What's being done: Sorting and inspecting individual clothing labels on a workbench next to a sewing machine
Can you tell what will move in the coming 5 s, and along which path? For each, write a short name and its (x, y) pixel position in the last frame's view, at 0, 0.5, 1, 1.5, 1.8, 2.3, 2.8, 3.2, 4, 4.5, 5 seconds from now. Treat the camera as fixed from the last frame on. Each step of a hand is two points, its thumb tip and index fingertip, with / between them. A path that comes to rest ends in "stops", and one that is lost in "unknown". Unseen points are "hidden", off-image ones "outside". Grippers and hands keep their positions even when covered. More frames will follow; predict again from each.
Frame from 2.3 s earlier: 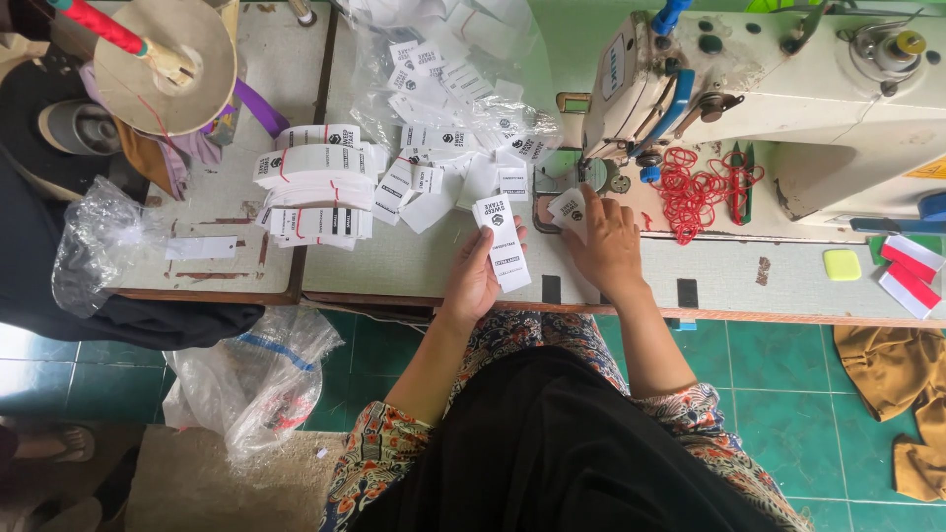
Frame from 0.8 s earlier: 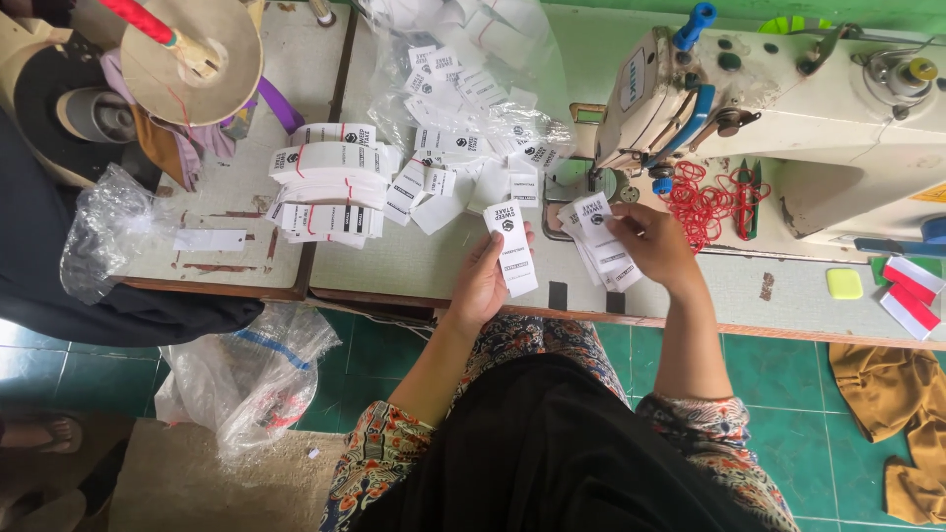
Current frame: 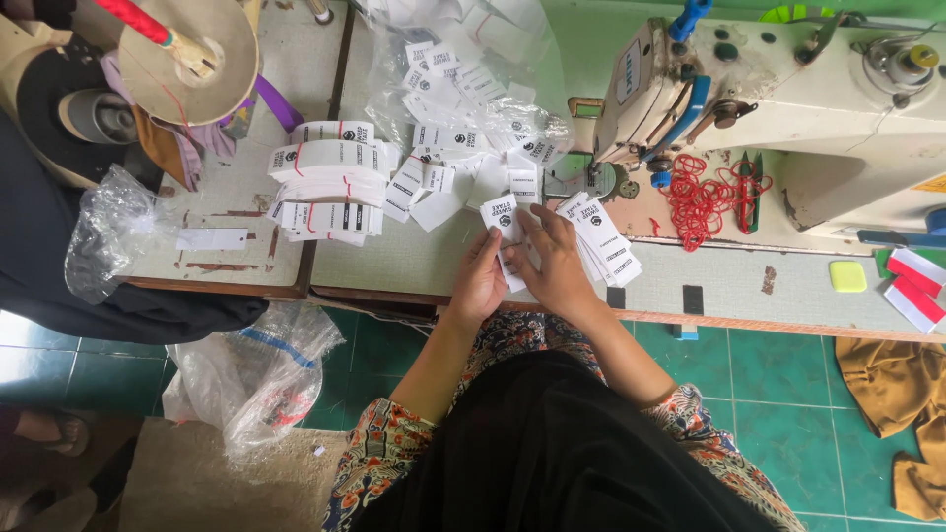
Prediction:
white printed label: (507, 242) (511, 241) (603, 238) (583, 231) (600, 240) (600, 240) hidden hidden hidden hidden hidden
white printed label: hidden hidden (510, 245) (508, 244) (509, 241) (512, 239) (575, 219) (588, 236) (601, 242) hidden hidden
white printed label: hidden hidden hidden hidden hidden hidden (508, 244) (507, 245) (510, 244) (597, 236) (596, 238)
right hand: (510, 248)/(522, 215) (523, 226)/(526, 222) (611, 220)/(613, 216) (569, 233)/(588, 196) (519, 245)/(528, 217) (508, 250)/(523, 217) (589, 215)/(588, 209) (588, 223)/(596, 204) (522, 238)/(522, 234) (606, 222)/(604, 215) (517, 239)/(522, 221)

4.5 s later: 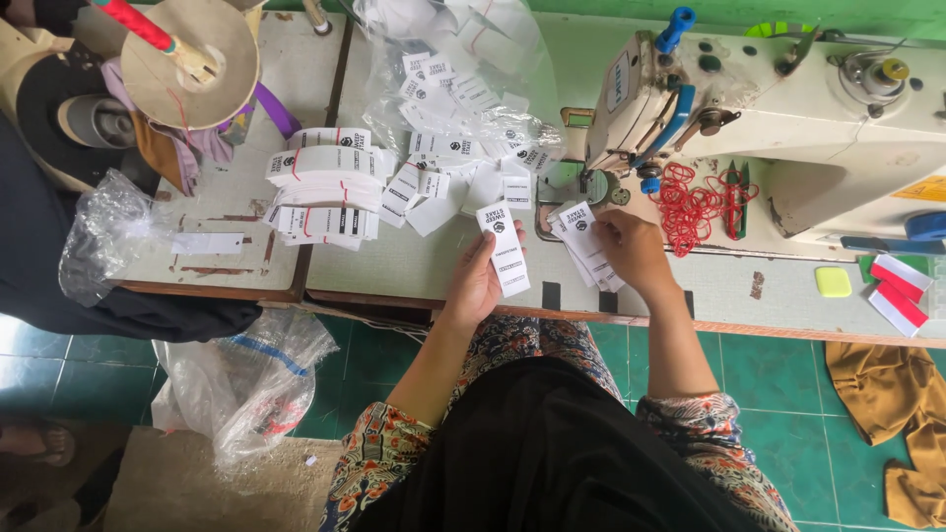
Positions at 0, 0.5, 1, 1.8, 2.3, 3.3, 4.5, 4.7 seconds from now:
white printed label: (504, 250) (502, 247) (506, 245) (579, 239) (579, 230) hidden hidden hidden
white printed label: hidden hidden hidden (503, 250) (503, 249) (533, 240) (594, 236) (594, 236)
right hand: (599, 229)/(597, 222) (512, 245)/(517, 227) (514, 242)/(511, 238) (566, 242)/(599, 201) (553, 232)/(571, 198) (538, 229)/(539, 224) (511, 246)/(512, 227) (511, 246)/(509, 232)

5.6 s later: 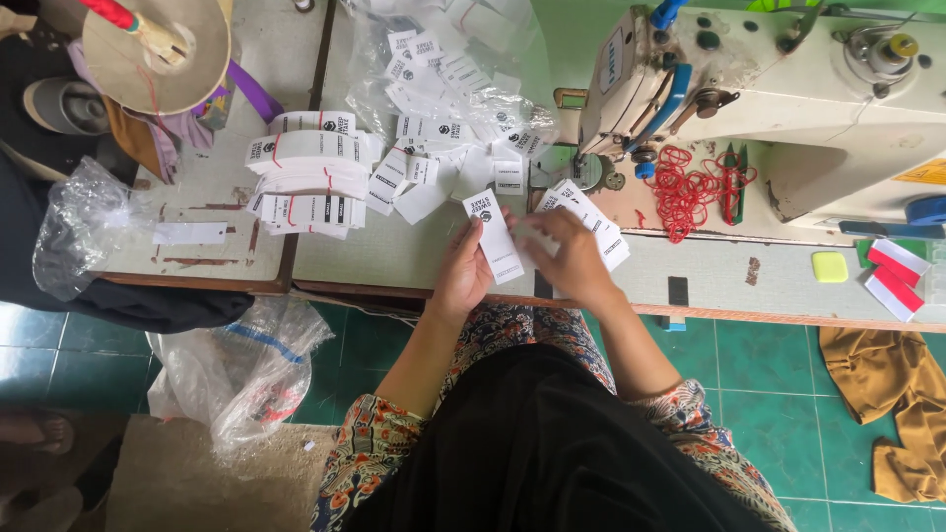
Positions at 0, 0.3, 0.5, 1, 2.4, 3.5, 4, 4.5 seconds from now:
left hand: (479, 220)/(489, 204) (476, 208)/(488, 195) (474, 207)/(484, 194) (470, 203)/(479, 190) (508, 222)/(512, 208) (476, 223)/(486, 213) (458, 201)/(444, 164) (507, 219)/(500, 176)
right hand: (521, 239)/(519, 220) (504, 272)/(504, 237) (509, 262)/(510, 233) (503, 256)/(502, 230) (597, 206)/(601, 175) (491, 128)/(502, 125) (493, 134)/(481, 110) (522, 195)/(507, 177)

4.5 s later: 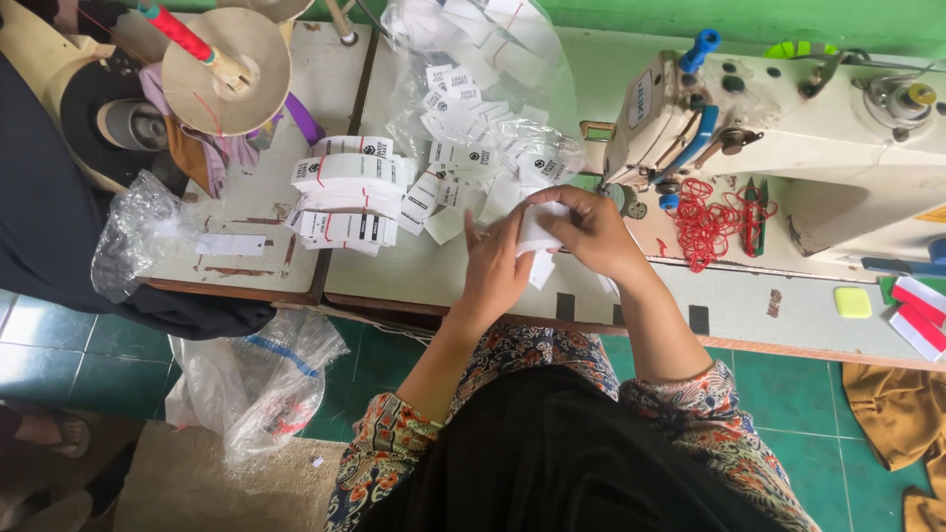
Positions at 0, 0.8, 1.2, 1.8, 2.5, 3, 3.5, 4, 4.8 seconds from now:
thick stack of white printed labels: (538, 236) (508, 256) (497, 254) (504, 261) (507, 269) (508, 262) (508, 263) (507, 264) (518, 269)
white printed label: hidden (509, 256) (498, 251) (503, 255) (600, 236) (604, 244) (591, 243) (607, 252) (607, 252)
left hand: (529, 245)/(524, 204) (506, 228)/(523, 224) (494, 230)/(506, 214) (505, 236)/(511, 217) (498, 236)/(512, 227) (499, 232)/(511, 220) (497, 236)/(510, 222) (496, 234)/(509, 223) (513, 237)/(520, 230)
right hand: (546, 222)/(532, 205) (518, 267)/(527, 233) (504, 280)/(507, 240) (519, 258)/(518, 251) (610, 248)/(609, 217) (580, 264)/(613, 210) (578, 260)/(598, 209) (525, 288)/(530, 263) (532, 259)/(528, 254)

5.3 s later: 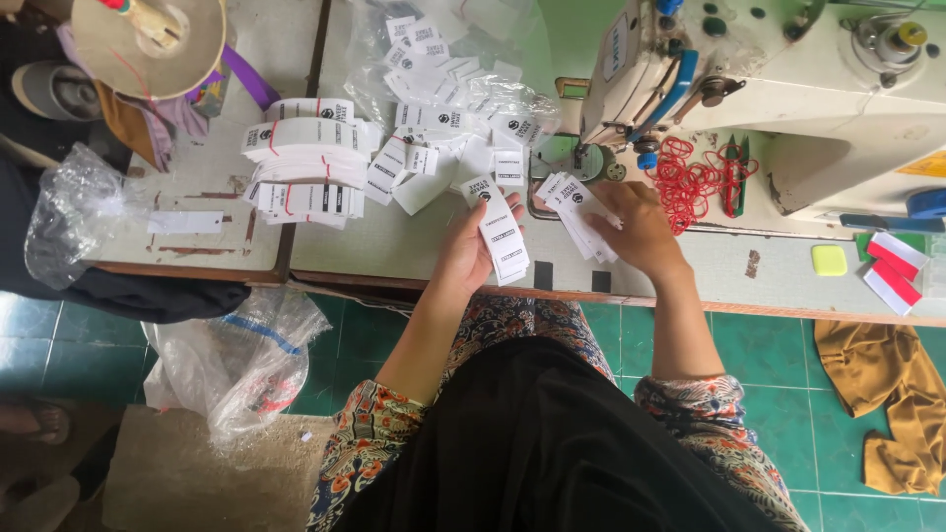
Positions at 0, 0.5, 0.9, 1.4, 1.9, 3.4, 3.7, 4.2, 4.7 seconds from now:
white printed label: (498, 228) (491, 224) (489, 222) (495, 230) (577, 211) (584, 208) stops
left hand: (484, 199)/(500, 189) (478, 198)/(496, 187) (478, 199)/(498, 187) (488, 201)/(501, 194) (491, 206)/(501, 199) (503, 203)/(503, 201) (494, 196)/(494, 188) (498, 199)/(497, 190) (506, 202)/(505, 195)
right hand: (590, 218)/(598, 186) (509, 244)/(521, 225) (505, 246)/(512, 218) (516, 233)/(507, 223) (586, 216)/(585, 184) (537, 233)/(541, 211) (525, 245)/(529, 223) (518, 241)/(519, 217) (525, 234)/(519, 213)

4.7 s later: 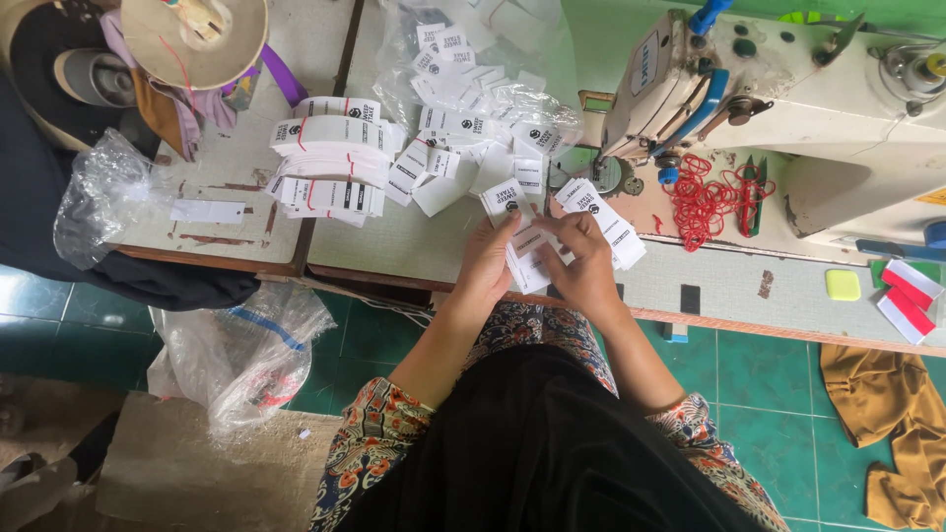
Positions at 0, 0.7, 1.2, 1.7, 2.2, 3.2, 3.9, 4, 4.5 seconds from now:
white printed label: (519, 231) (542, 222) (545, 222) (604, 218) (608, 218) hidden hidden hidden hidden
white printed label: hidden hidden hidden (520, 237) (507, 224) (599, 220) stops
right hand: (542, 242)/(537, 221) (543, 233)/(548, 211) (538, 228)/(542, 203) (615, 213)/(617, 195) (528, 250)/(540, 236) (624, 220)/(636, 206) (526, 229)/(538, 208) (528, 228)/(538, 207) (539, 225)/(538, 213)

